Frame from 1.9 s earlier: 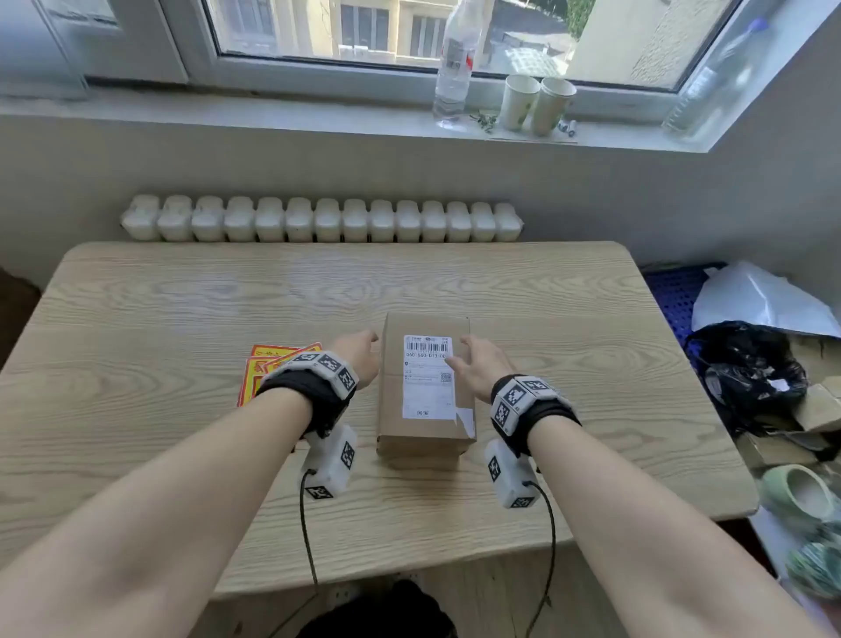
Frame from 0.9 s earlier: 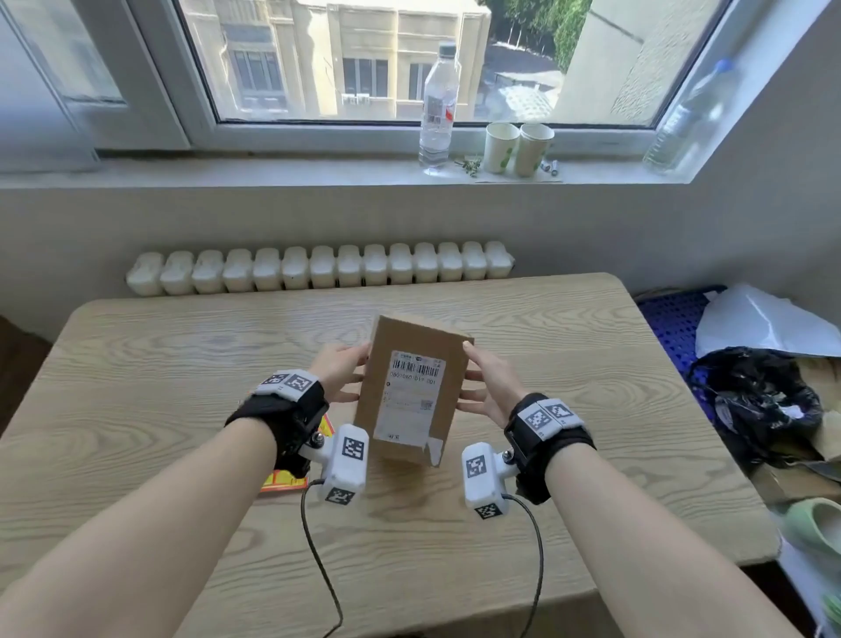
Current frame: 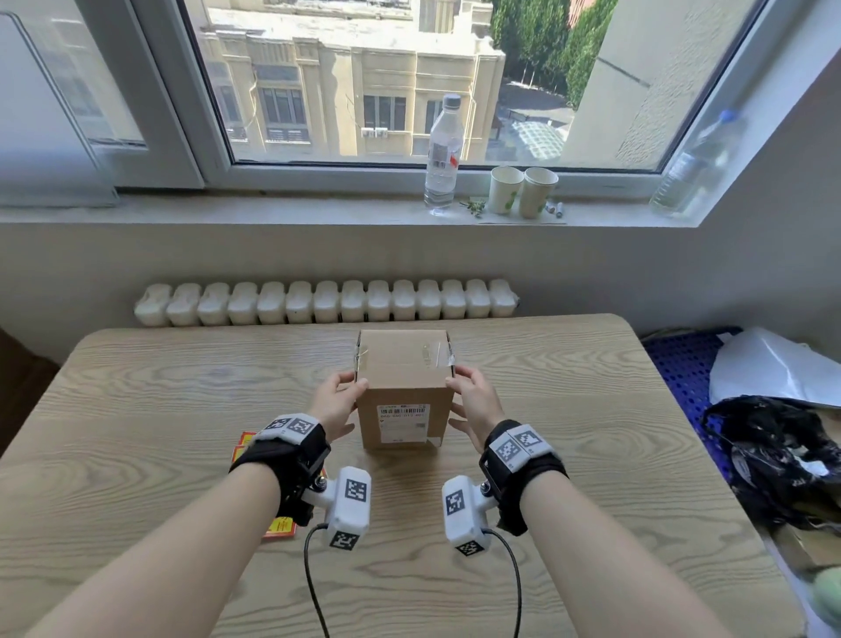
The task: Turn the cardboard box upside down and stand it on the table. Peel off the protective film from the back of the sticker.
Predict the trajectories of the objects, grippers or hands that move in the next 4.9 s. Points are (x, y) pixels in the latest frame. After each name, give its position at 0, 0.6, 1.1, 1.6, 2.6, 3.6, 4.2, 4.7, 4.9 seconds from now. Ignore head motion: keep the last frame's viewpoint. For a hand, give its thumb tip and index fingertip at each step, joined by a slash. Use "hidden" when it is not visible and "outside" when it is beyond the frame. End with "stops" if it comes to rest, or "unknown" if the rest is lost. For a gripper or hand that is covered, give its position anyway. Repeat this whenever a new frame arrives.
yellow and red fragile sticker: (279, 525) (279, 525) (279, 525) (279, 525) (253, 518) (279, 416) (290, 421) (291, 416) (292, 412)
left hand: (366, 380)/(363, 378) (364, 388)/(348, 364) (270, 411)/(273, 384) (225, 514)/(242, 482) (209, 537)/(233, 502) (258, 403)/(266, 389) (278, 382)/(287, 392) (289, 362)/(293, 384) (292, 360)/(294, 382)
right hand: (449, 381)/(447, 367) (447, 381)/(456, 359) (335, 418)/(332, 379) (271, 512)/(279, 474) (285, 478)/(278, 481) (282, 404)/(291, 385) (286, 393)/(277, 382) (296, 387)/(278, 370) (304, 383)/(277, 367)

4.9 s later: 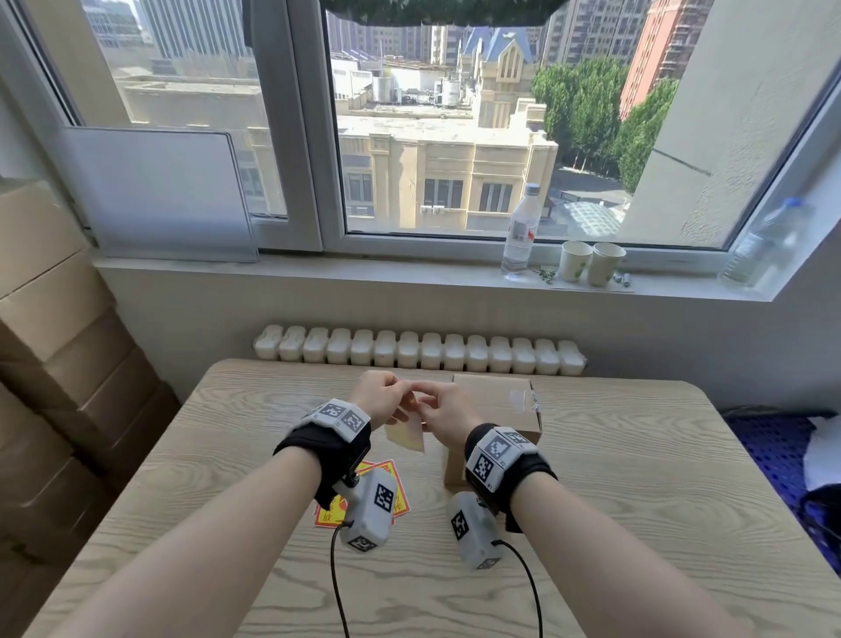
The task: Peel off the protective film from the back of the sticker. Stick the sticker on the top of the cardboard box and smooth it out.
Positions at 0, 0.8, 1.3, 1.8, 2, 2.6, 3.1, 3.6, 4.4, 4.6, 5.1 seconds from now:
yellow and red fragile sticker: (407, 425) (404, 429) (418, 419) (435, 401) (432, 409) (430, 400) (460, 382) (422, 414) (423, 424) (432, 416) (468, 393)
white translucent backing film: (407, 425) (404, 429) (413, 419) (429, 402) (419, 405) (392, 403) (368, 418) (373, 501) (377, 522) stops
left hand: (410, 382)/(413, 400) (410, 384)/(415, 399) (403, 398)/(407, 408) (386, 395)/(387, 407) (425, 392)/(413, 409) (375, 394)/(375, 403) (338, 416)/(344, 418) (348, 493)/(354, 492) (374, 404)/(391, 393) (399, 398)/(409, 380) (457, 377)/(444, 376)
right hand: (413, 405)/(393, 390) (410, 399)/(406, 397) (424, 386)/(418, 391) (451, 379)/(444, 387) (441, 382)/(435, 388) (450, 378)/(443, 383) (478, 361)/(468, 366) (432, 388)/(427, 391) (430, 396)/(423, 403) (441, 383)/(437, 388) (482, 354)/(474, 354)

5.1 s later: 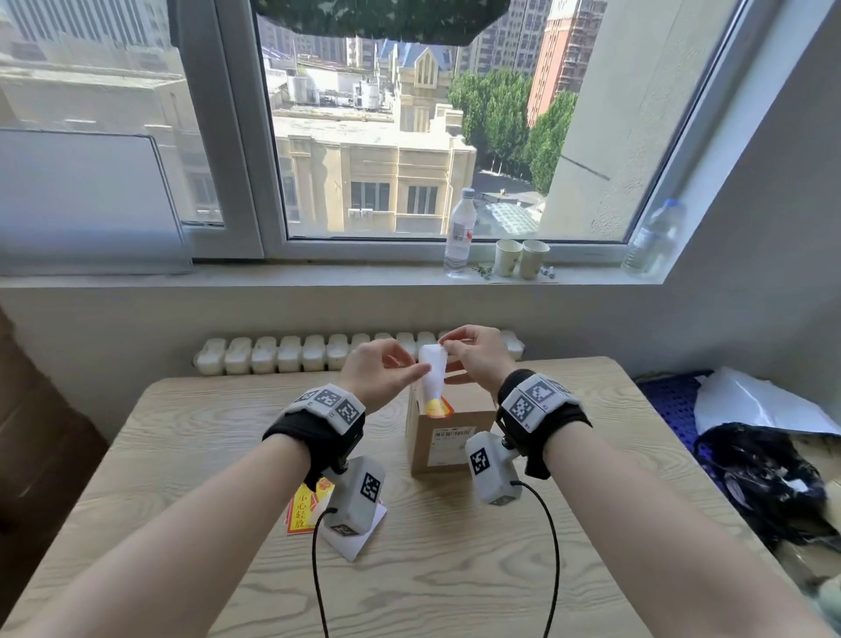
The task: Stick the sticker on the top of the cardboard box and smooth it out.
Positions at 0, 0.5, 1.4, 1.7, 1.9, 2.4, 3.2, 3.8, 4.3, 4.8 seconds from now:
yellow and red fragile sticker: (435, 380) (490, 356) (470, 337) (467, 347) (461, 362) (456, 373) (456, 381) (456, 381) (450, 385) (450, 385)
left hand: (427, 366)/(413, 366) (478, 381)/(451, 362) (439, 337)/(435, 344) (434, 353)/(436, 356) (430, 366)/(432, 371) (429, 375)/(428, 389) (428, 381)/(424, 390) (431, 360)/(421, 356) (441, 392)/(432, 365) (442, 387)/(431, 363)
right hand: (446, 344)/(438, 344) (498, 328)/(487, 326) (484, 324)/(485, 320) (483, 338)/(491, 335) (477, 353)/(486, 349) (468, 369)/(478, 363) (470, 371)/(477, 369) (478, 358)/(476, 358) (462, 387)/(463, 362) (445, 387)/(442, 361)

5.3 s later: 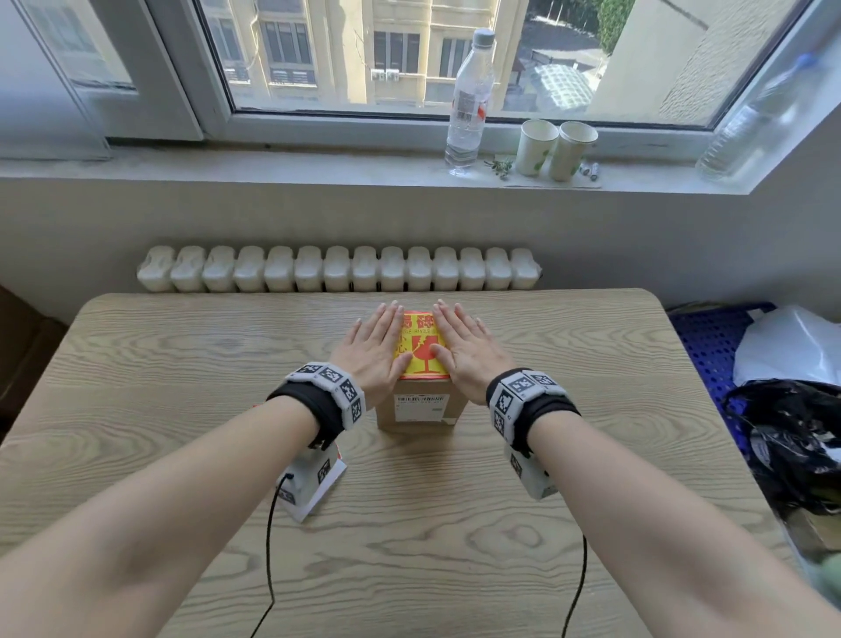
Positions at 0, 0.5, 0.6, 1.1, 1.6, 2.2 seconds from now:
left hand: (410, 352)/(399, 308) (406, 366)/(396, 318) (406, 366)/(395, 318) (415, 342)/(404, 307) (416, 335)/(403, 307) (418, 368)/(406, 320)
right hand: (432, 345)/(437, 307) (427, 363)/(440, 315) (431, 358)/(442, 314) (421, 342)/(424, 306) (428, 340)/(433, 307) (425, 363)/(438, 318)

